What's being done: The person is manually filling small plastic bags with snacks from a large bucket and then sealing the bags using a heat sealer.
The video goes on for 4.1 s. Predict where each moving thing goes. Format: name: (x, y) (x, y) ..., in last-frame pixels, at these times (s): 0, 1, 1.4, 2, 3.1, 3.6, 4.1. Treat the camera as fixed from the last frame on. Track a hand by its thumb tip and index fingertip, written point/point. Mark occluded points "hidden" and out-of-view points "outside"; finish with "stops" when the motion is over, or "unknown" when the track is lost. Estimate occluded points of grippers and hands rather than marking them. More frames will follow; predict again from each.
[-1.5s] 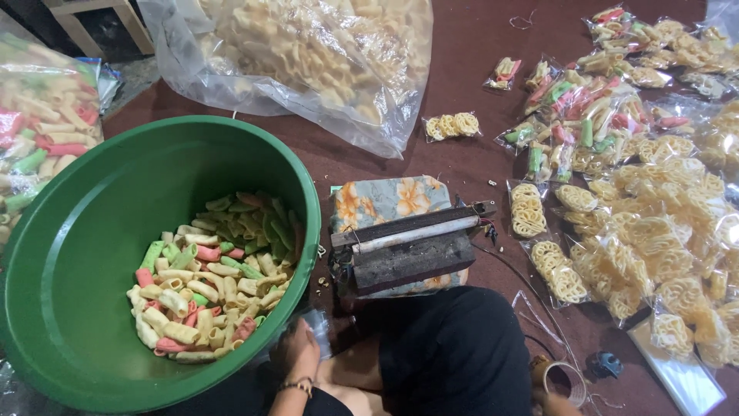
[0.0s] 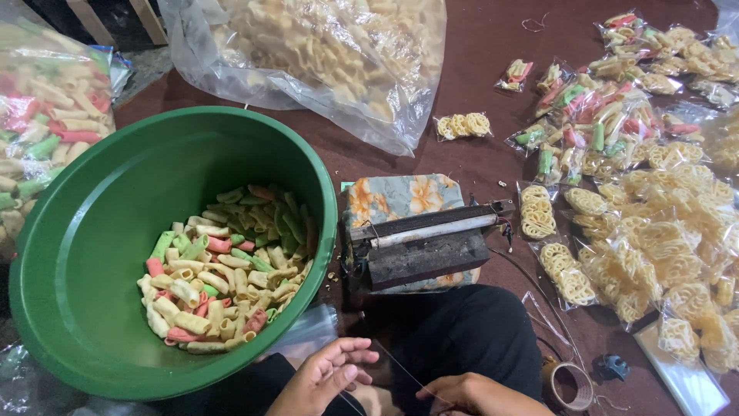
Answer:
small clear plastic bag: (387, 376) (173, 347) (234, 326) (214, 367) (212, 342) (234, 342) (244, 370)
handful of tube snacks: hidden hidden hidden hidden (245, 288) (232, 252) (305, 266)
left hand: (354, 367)/(367, 345) (136, 351)/(115, 350) (228, 337)/(229, 330) (196, 394)/(198, 381) (215, 393)/(224, 369) (204, 391)/(205, 363) (226, 366)/(218, 369)
right hand: outside (376, 390)/(368, 379) (361, 402)/(357, 396) (219, 268)/(209, 269) (241, 300)/(232, 290) (235, 263)/(215, 253) (292, 280)/(283, 246)

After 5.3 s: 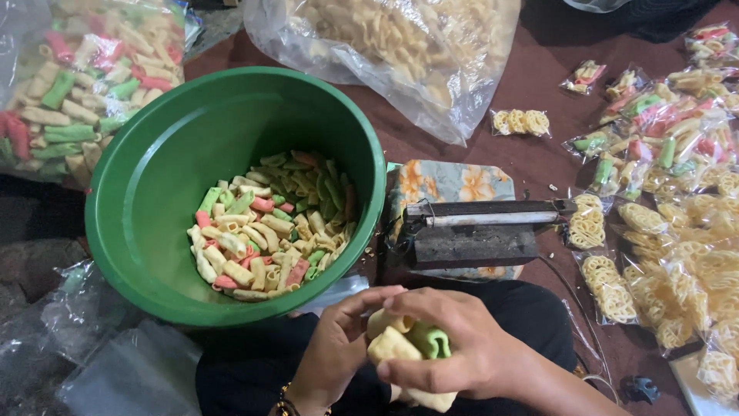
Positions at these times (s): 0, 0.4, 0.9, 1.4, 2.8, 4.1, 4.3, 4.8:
small clear plastic bag: (375, 341) (388, 331) (380, 334) (362, 331) (310, 379) (314, 338) (324, 346) (337, 371)
handful of tube snacks: (410, 352) (419, 305) (403, 305) (363, 306) (306, 396) (309, 348) (317, 354) (334, 384)
single cream tube snack: hidden hidden hidden hidden hidden (290, 212) (319, 296) (338, 335)
left hand: (393, 337)/(399, 295) (387, 327)/(390, 280) (375, 315)/(375, 275) (351, 325)/(352, 282) (295, 415)/(321, 376) (307, 362)/(318, 321) (323, 355)/(327, 321) (344, 361)/(354, 328)
right hand: (386, 375)/(380, 367) (408, 336)/(400, 311) (395, 336)/(382, 312) (379, 328)/(373, 307) (289, 217)/(285, 215) (307, 201)/(297, 198) (334, 283)/(326, 278) (338, 319)/(334, 306)

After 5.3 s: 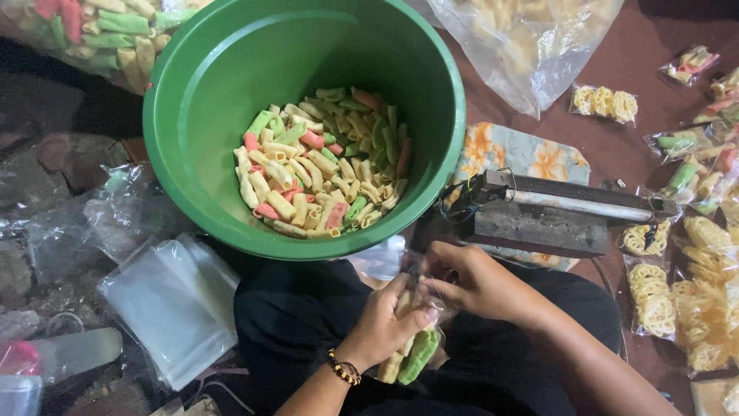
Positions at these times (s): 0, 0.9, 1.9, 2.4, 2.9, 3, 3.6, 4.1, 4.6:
small clear plastic bag: (416, 329) (411, 324) (409, 324) (417, 336) (426, 344) (425, 345) (409, 339) (414, 329) (421, 328)
left hand: (430, 315)/(426, 293) (430, 314)/(418, 288) (421, 309)/(429, 294) (434, 319)/(435, 296) (421, 333)/(432, 313) (422, 334)/(432, 314) (420, 321)/(421, 311) (416, 315)/(424, 301) (417, 295)/(434, 283)
right hand: (428, 291)/(428, 279) (434, 299)/(425, 279) (439, 298)/(422, 278) (433, 291)/(419, 275) (431, 307)/(423, 301) (431, 312)/(423, 308) (428, 312)/(416, 289) (443, 312)/(426, 291) (450, 261)/(444, 237)

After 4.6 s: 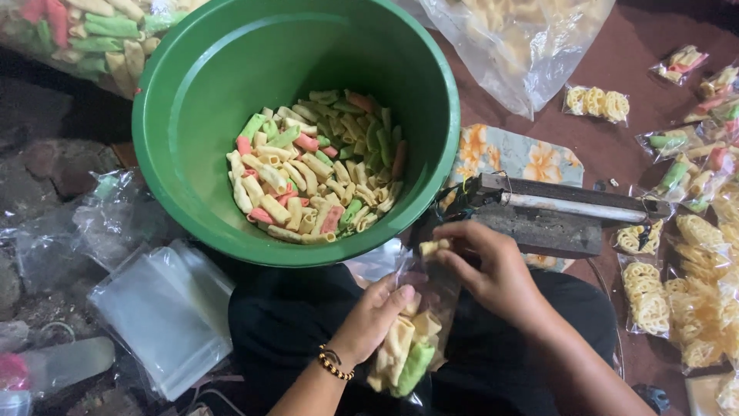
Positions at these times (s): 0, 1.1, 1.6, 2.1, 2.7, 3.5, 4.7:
small clear plastic bag: (413, 327) (436, 289) (461, 294) (494, 290) (574, 292) (525, 262) (540, 294)
handful of tube snacks: (406, 349) (435, 298) (458, 313) (490, 298) (573, 296) (524, 275) (533, 296)
left hand: (409, 294)/(426, 281) (415, 250)/(423, 237) (429, 227)/(424, 225) (458, 287)/(458, 281) (543, 280)/(549, 279) (503, 203)/(501, 209) (476, 249)/(479, 238)
right hand: (441, 259)/(435, 235) (478, 245)/(464, 250) (498, 232)/(488, 236) (537, 295)/(542, 301) (604, 308)/(597, 303) (563, 212)/(559, 215) (563, 300)/(567, 277)

